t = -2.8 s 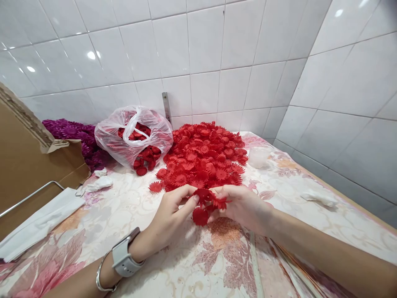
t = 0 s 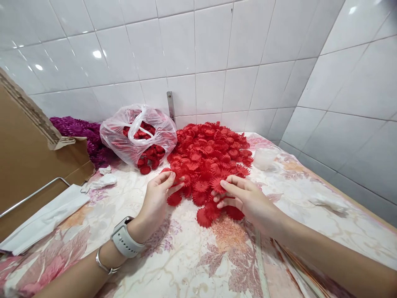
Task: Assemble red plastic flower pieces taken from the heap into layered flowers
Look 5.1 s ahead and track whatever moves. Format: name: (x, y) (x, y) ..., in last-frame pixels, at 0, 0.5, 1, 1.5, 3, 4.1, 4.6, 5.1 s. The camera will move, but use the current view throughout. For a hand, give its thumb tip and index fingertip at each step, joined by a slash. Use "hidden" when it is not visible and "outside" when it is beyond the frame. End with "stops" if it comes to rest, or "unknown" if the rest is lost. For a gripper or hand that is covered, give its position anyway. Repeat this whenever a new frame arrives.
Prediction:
stack of red plastic flower pieces: (219, 185) (215, 192) (212, 198) (210, 200) (215, 191) (212, 198) (214, 201) (210, 200)
left hand: (180, 173)/(179, 177) (182, 176)/(184, 169) (212, 204)/(210, 202) (208, 202)/(209, 209) (191, 182)/(192, 181) (210, 203)/(210, 203) (210, 206)/(211, 212) (204, 200)/(205, 209)
right hand: (218, 180)/(225, 191) (214, 190)/(216, 197) (209, 201)/(217, 206) (208, 205)/(215, 211) (211, 192)/(214, 197) (210, 203)/(215, 207) (211, 210)/(222, 210) (210, 199)/(216, 209)

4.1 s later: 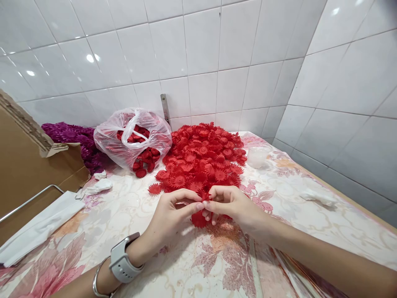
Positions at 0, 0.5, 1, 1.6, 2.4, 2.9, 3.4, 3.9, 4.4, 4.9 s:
heap of red plastic flower pieces: (202, 156) (202, 156) (202, 156) (202, 156) (202, 156) (202, 156) (202, 156) (202, 156) (197, 164) (197, 157)
stack of red plastic flower pieces: (205, 199) (207, 202) (202, 201) (213, 185) (202, 200) (205, 200) (200, 202) (217, 173) hidden hidden
left hand: (204, 204)/(203, 205) (203, 207)/(204, 214) (198, 201)/(198, 211) (188, 188)/(187, 196) (199, 198)/(189, 191) (202, 202)/(198, 201) (203, 204)/(199, 206) (166, 167)/(160, 167) (177, 151)/(176, 150) (148, 160)/(152, 161)
right hand: (202, 205)/(208, 208) (203, 212)/(215, 211) (203, 201)/(209, 210) (213, 182)/(215, 192) (200, 200)/(204, 210) (200, 203)/(209, 210) (201, 204)/(207, 211) (216, 173)/(217, 172) (203, 141)/(205, 142) (188, 193)/(180, 172)

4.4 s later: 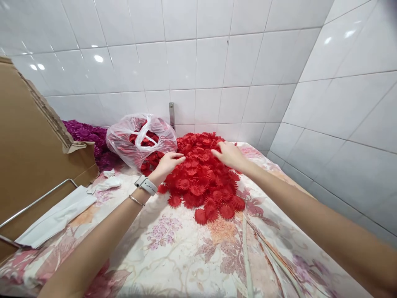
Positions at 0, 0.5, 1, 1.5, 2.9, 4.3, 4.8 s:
heap of red plastic flower pieces: (202, 170) (202, 163) (199, 160) (199, 162) (208, 149) stops
left hand: (185, 157)/(184, 156) (159, 162)/(161, 164) (169, 169)/(172, 167) (175, 196)/(167, 171) (207, 144)/(205, 142) (182, 163)/(184, 158) (161, 172)/(162, 171)
right hand: (209, 150)/(210, 151) (191, 195)/(185, 176) (188, 133)/(190, 128) (185, 133)/(188, 133) (198, 145)/(198, 138) (220, 178)/(216, 177) (218, 190)/(211, 189)

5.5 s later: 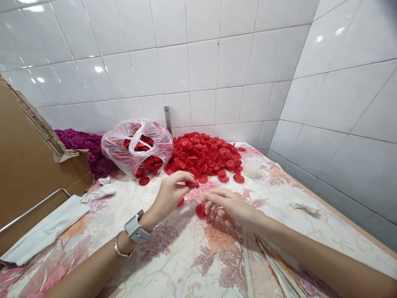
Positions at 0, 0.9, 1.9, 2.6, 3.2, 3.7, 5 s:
dark red layered plastic flower: (192, 184) (185, 174) (206, 201) (204, 194) stops
left hand: (194, 187)/(196, 185) (184, 177)/(183, 164) (207, 200)/(204, 202) (202, 194)/(199, 192) (207, 198)/(205, 193) (206, 198)/(200, 197) (206, 199)/(200, 195)
right hand: (201, 199)/(202, 212) (193, 175)/(190, 179) (207, 198)/(212, 201) (209, 194)/(207, 188) (209, 193)/(209, 191) (209, 194)/(210, 194) (207, 194)/(209, 194)

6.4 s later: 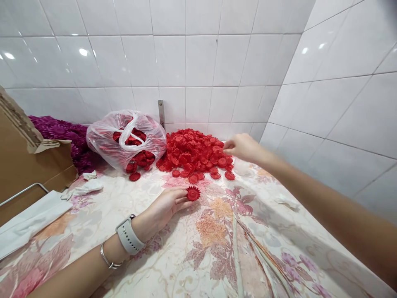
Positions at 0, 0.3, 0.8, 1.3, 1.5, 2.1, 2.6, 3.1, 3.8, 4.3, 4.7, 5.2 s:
dark red layered plastic flower: (193, 194) (194, 193) (194, 198) (195, 192) (198, 189) (198, 180) (196, 187) (195, 191) (199, 194) (201, 193) (197, 200) (198, 198)
left hand: (192, 193)/(198, 192) (194, 194)/(203, 191) (197, 194)/(202, 193) (193, 188)/(190, 187) (188, 181)/(186, 182) (190, 180)/(200, 184) (191, 186)/(196, 187) (195, 190)/(200, 191) (200, 194)/(206, 191) (188, 180)/(189, 183) (187, 181)/(188, 184) (196, 195)/(200, 193)
right hand: (216, 153)/(221, 156) (188, 203)/(189, 192) (197, 194)/(195, 199) (195, 193)/(183, 191) (198, 183)/(192, 191) (207, 176)/(195, 177) (240, 148)/(233, 148) (222, 151)/(224, 153) (200, 195)/(195, 192) (196, 193)/(196, 195) (194, 196)/(193, 207) (195, 197)/(192, 202)

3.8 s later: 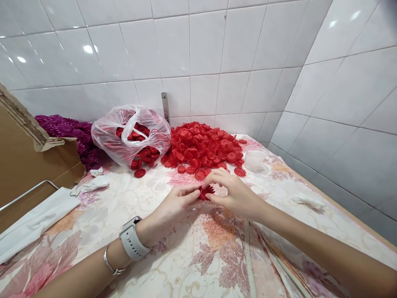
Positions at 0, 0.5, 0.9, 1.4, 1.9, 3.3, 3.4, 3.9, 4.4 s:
left hand: (206, 192)/(213, 189) (193, 177)/(194, 180) (192, 178)/(193, 181) (202, 194)/(206, 191) (204, 193)/(210, 194) (200, 196)/(202, 200) (201, 195)/(201, 201) (203, 193)/(200, 199) (201, 198)/(205, 198)
right hand: (207, 193)/(201, 190) (202, 191)/(202, 193) (200, 195)/(199, 206) (201, 195)/(198, 200) (202, 194)/(209, 205) (201, 198)/(199, 206) (202, 198)/(201, 205) (203, 194)/(205, 201) (208, 198)/(211, 207)

